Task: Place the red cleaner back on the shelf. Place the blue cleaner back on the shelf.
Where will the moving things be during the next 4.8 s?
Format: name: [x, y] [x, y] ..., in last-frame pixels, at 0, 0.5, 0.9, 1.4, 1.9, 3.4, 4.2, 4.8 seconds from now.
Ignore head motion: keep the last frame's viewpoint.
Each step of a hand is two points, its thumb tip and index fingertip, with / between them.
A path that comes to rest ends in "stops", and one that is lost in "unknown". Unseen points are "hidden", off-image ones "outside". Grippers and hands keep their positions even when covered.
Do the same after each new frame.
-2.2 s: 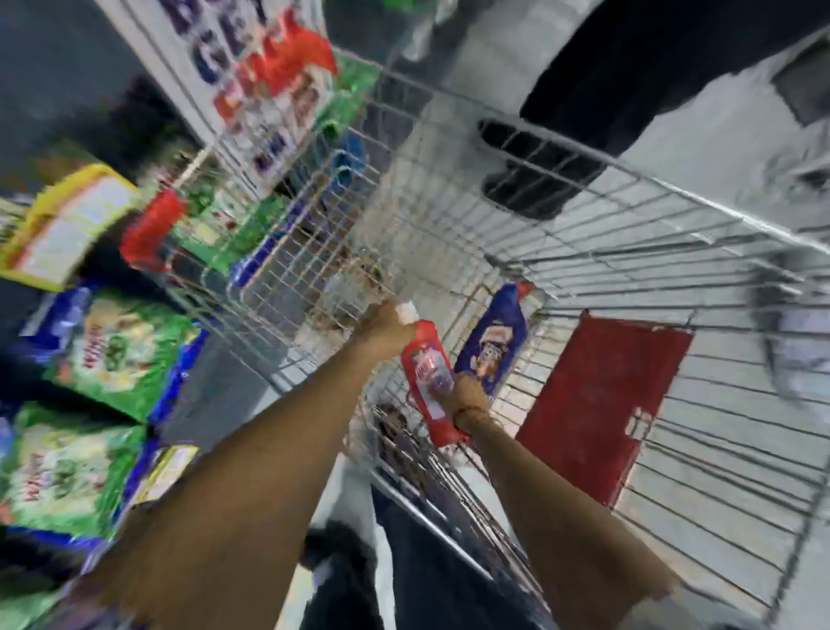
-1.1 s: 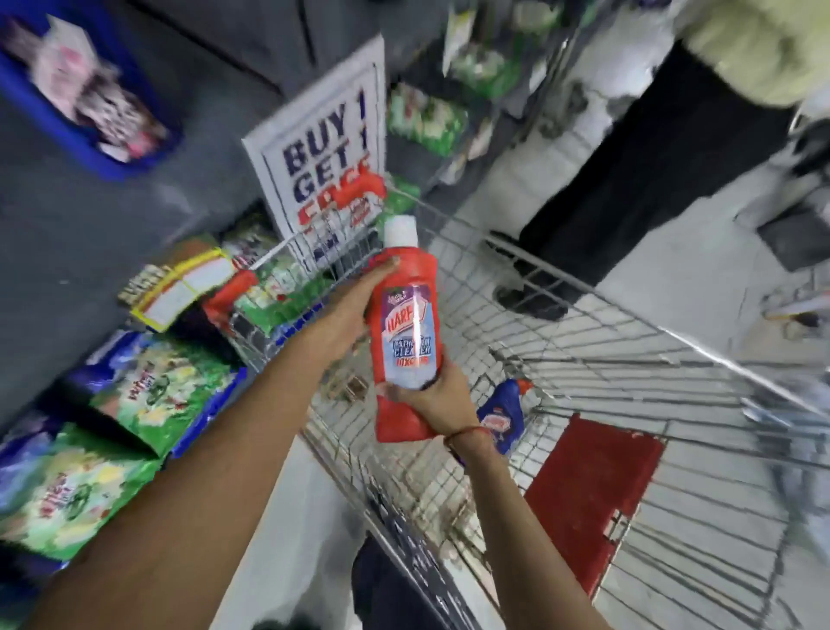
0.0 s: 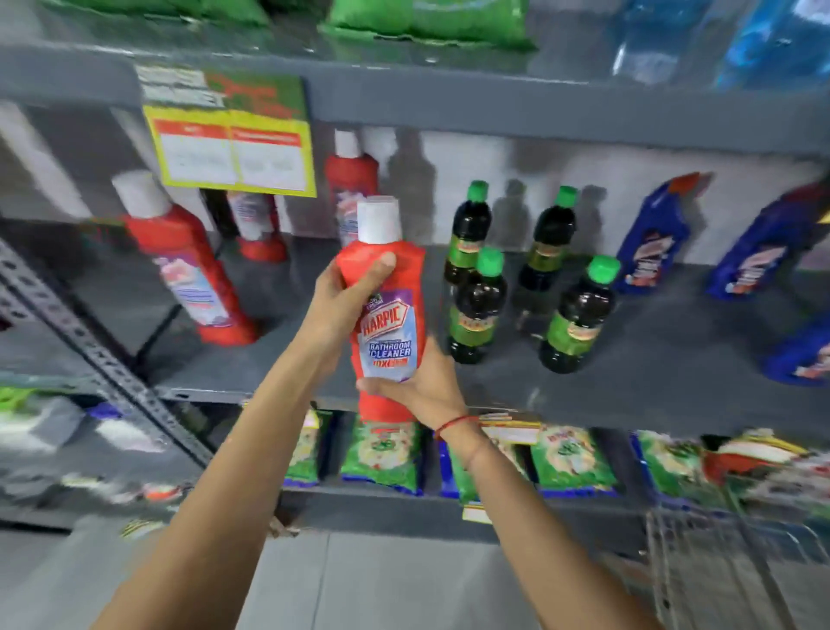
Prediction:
red Harpic bathroom cleaner bottle: [385, 316] [340, 281] [342, 289] stops
blue Harpic toilet cleaner bottle: outside outside outside outside outside outside [729, 319] [687, 322]
left hand: [389, 261]/[387, 261] [342, 249]/[329, 233] [300, 286]/[293, 288] [789, 507]/[792, 502] outside outside [694, 386]/[691, 345] [669, 377]/[654, 341]
right hand: [358, 384]/[384, 335] [323, 330]/[351, 293] [394, 345]/[413, 320] outside outside outside [764, 343]/[755, 322] [737, 359]/[746, 344]

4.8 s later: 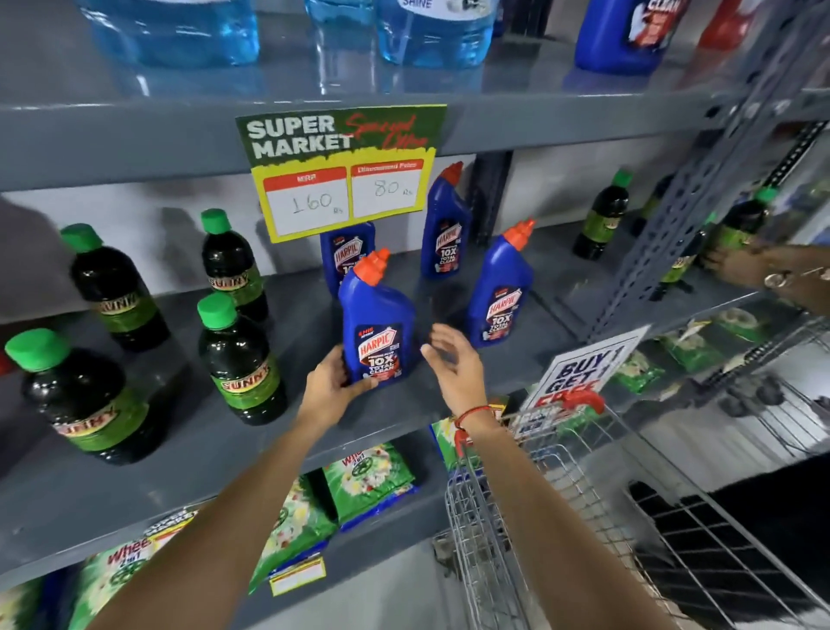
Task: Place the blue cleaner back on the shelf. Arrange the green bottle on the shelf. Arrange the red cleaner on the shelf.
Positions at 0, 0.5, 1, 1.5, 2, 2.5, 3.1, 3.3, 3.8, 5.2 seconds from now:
dark Sunny bottle with green cap: [84, 400] [84, 400] [84, 400] [84, 400] [84, 400] [99, 401] [105, 395] [98, 398] [90, 396] [90, 396]
left hand: [376, 384]/[361, 349] [388, 383]/[369, 356] [388, 381]/[373, 357] [389, 382]/[373, 357] [277, 438]/[268, 425] [153, 447]/[106, 436] [153, 439]/[107, 427] [143, 453]/[92, 443] [358, 392]/[336, 362] outside
right hand: [424, 348]/[431, 329] [457, 342]/[522, 316] [460, 335]/[519, 309] [458, 339]/[513, 317] [344, 402]/[377, 377] [231, 423]/[273, 372] [230, 419]/[277, 370] [264, 418]/[312, 371] [398, 376]/[417, 340] outside

